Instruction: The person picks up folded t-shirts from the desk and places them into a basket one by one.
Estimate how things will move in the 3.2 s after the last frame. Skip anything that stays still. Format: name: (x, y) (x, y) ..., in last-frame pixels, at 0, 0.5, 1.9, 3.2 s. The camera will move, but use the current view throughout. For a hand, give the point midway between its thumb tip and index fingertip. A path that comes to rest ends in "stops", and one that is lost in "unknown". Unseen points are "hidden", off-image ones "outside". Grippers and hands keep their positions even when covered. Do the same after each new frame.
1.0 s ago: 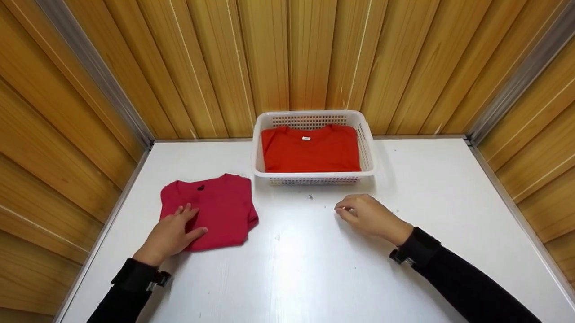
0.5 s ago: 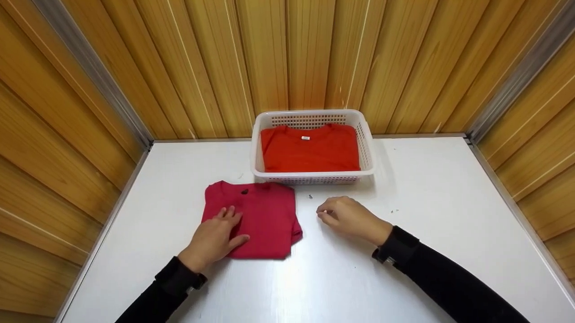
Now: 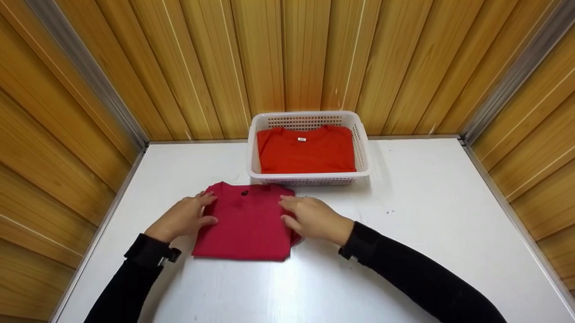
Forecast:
folded crimson pink t-shirt: (246, 222) (255, 224) (319, 229) (318, 222)
left hand: (223, 212) (230, 219) (280, 206) (282, 193)
right hand: (285, 215) (286, 224) (347, 196) (353, 187)

